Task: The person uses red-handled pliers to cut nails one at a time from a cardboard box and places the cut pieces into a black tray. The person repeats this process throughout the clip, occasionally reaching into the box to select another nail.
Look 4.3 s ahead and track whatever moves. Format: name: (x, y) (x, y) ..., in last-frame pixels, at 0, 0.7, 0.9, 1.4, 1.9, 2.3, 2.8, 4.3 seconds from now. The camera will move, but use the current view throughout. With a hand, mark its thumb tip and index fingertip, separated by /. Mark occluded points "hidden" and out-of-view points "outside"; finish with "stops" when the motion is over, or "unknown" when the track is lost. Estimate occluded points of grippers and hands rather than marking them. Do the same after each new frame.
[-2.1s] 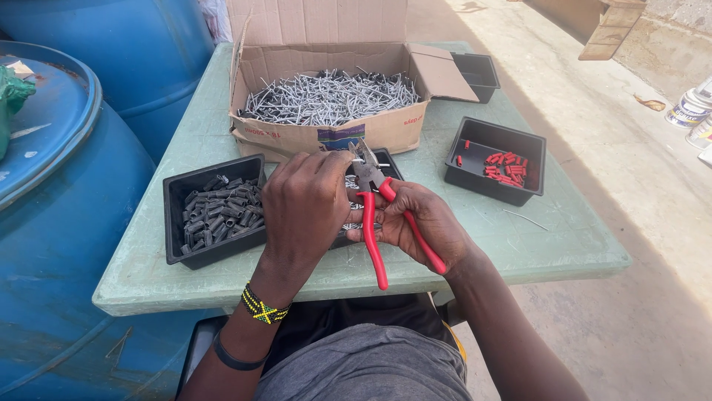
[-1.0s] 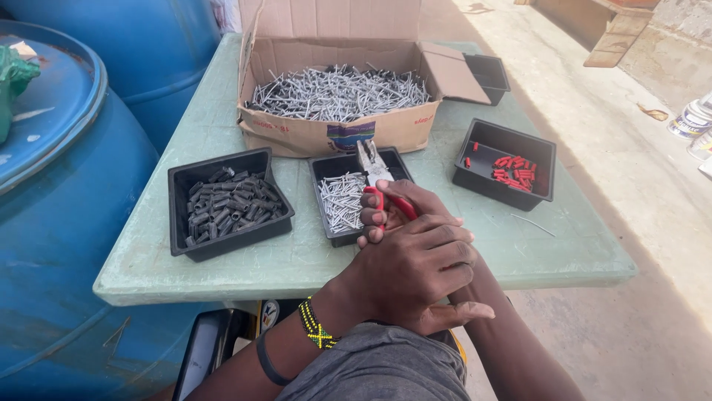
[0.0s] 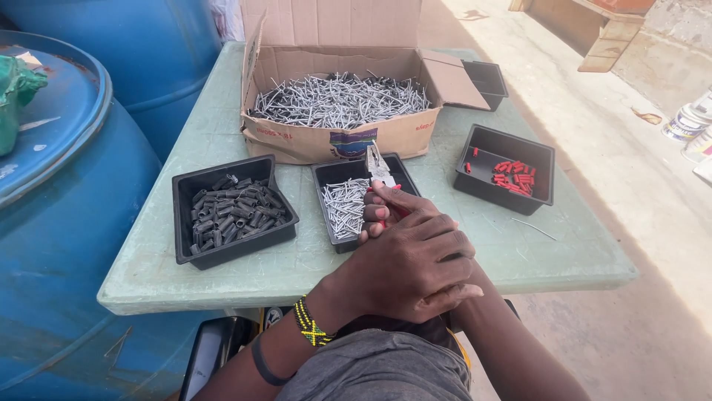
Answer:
red-handled pliers: (385, 189) (379, 201) (381, 197) (385, 194) (408, 182) (444, 169) (445, 171) (382, 199)
left hand: (479, 287)/(456, 276) (365, 167)/(381, 153) (364, 165)/(372, 154) (374, 173)/(365, 167) (353, 156)/(352, 158) (334, 91)/(344, 92) (380, 94)/(380, 96) (346, 170)/(356, 165)
right hand: (372, 184)/(377, 202) (360, 209)/(342, 204) (382, 237)/(355, 206) (383, 223)/(370, 196) (404, 206)/(366, 165) (437, 188)/(409, 146) (442, 191)/(413, 149) (381, 235)/(355, 193)

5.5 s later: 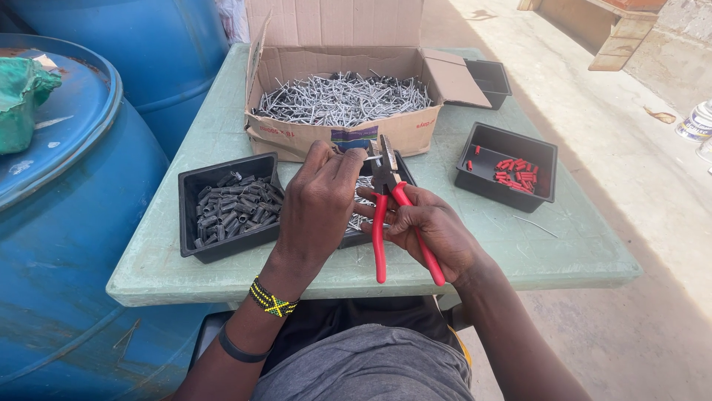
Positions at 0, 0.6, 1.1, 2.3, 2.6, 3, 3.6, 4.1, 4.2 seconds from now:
silver nail: (373, 158) (378, 158) (392, 163) hidden hidden (376, 157) (369, 152) (365, 151) (362, 152)
left hand: (349, 169)/(360, 160) (415, 207)/(409, 198) (469, 319)/(454, 280) (482, 266)/(450, 270) (458, 230)/(433, 247) (374, 161)/(378, 155) (355, 141)/(360, 154) (354, 140)/(367, 157) (348, 144)/(364, 159)
right hand: (391, 231)/(367, 186) (397, 219)/(380, 191) (398, 206)/(357, 184) (372, 192)/(382, 213) (387, 200)/(381, 203) (371, 197)/(353, 197) (386, 193)/(352, 201) stops

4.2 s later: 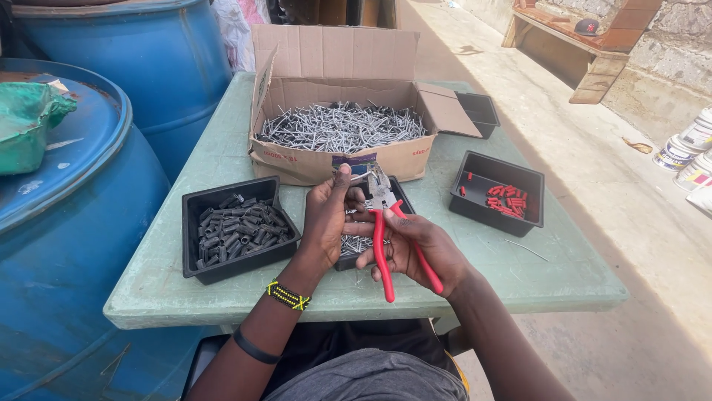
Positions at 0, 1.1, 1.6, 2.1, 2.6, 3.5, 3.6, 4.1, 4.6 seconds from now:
red-handled pliers: (386, 212) (409, 204) (378, 219) (397, 209) (438, 193) (423, 203) (423, 202) (412, 207) (412, 207)
left hand: (346, 168)/(361, 183) (344, 177)/(348, 183) (404, 285)/(407, 262) (404, 282)/(416, 256) (331, 122)/(345, 124) (315, 104)/(318, 105) (306, 110)/(312, 111) (344, 148)/(341, 138) (333, 109)/(330, 104)
right hand: (383, 212)/(352, 219) (434, 220)/(398, 211) (400, 224)/(396, 252) (399, 211)/(428, 232) (436, 189)/(460, 218) (417, 201)/(442, 225) (415, 202)/(438, 225) (402, 209)/(427, 230) (403, 211)/(426, 231)

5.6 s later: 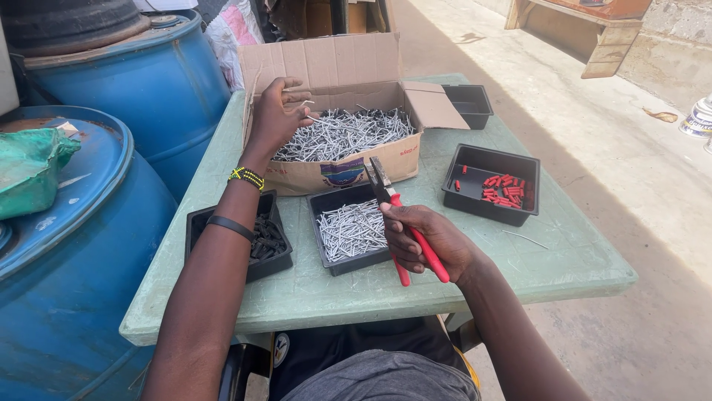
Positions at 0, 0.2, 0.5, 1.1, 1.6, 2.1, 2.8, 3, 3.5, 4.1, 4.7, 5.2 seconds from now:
red-handled pliers: (389, 206) (389, 204) (384, 205) (373, 210) (373, 210) (373, 210) (378, 207) (379, 206) (383, 205) (381, 204) (366, 213) (364, 214)
silver nail: (307, 104) (307, 96) (344, 142) (340, 188) (353, 179) (359, 184) (362, 184) (365, 183) (366, 183) (363, 182) (349, 198) (346, 202)
left hand: (307, 108)/(300, 81) (309, 104)/(304, 85) (338, 150)/(342, 134) (340, 188)/(341, 172) (335, 188)/(339, 177) (334, 189)/(345, 181) (335, 189)/(344, 183) (341, 192)/(351, 187) (313, 160)/(323, 155) (334, 193)/(341, 201) (362, 208)/(360, 204) (362, 201)/(367, 198)
right hand: (382, 205)/(395, 228) (383, 205)/(391, 228) (378, 205)/(366, 234) (373, 206)/(375, 242) (377, 204)/(400, 236) (375, 205)/(397, 232) (385, 198)/(409, 221) (385, 197)/(410, 218) (388, 196)/(415, 218) (383, 198)/(410, 223) (362, 218)/(390, 241) (357, 227)/(375, 252)

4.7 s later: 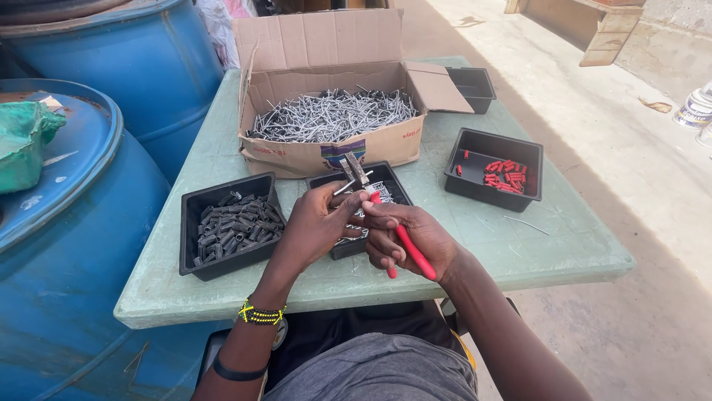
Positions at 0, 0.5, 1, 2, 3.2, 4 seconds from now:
red-handled pliers: (370, 198) (369, 200) (353, 191) (366, 190) (369, 197) (370, 194)
silver nail: (353, 183) (350, 187) (332, 178) (359, 162) hidden hidden
left hand: (365, 193)/(363, 190) (367, 186)/(371, 184) (347, 174)/(349, 172) (446, 286)/(449, 258) (452, 323)/(433, 276) (466, 325)/(427, 288)
right hand: (366, 204)/(395, 228) (362, 213)/(380, 238) (367, 211)/(370, 195) (387, 189)/(353, 216) (368, 200)/(356, 214) (362, 199)/(360, 200)

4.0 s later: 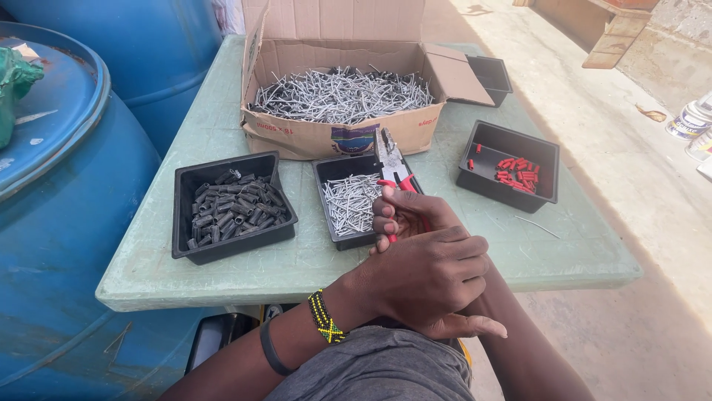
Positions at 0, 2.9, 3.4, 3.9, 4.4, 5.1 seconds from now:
red-handled pliers: (397, 186) (429, 199) (427, 195) (428, 208) (420, 206) (417, 211)
right hand: (385, 190)/(382, 191) (420, 206)/(411, 217) (420, 201)/(409, 215) (418, 218)/(413, 230) (408, 217)/(398, 228) (408, 217)/(391, 241)

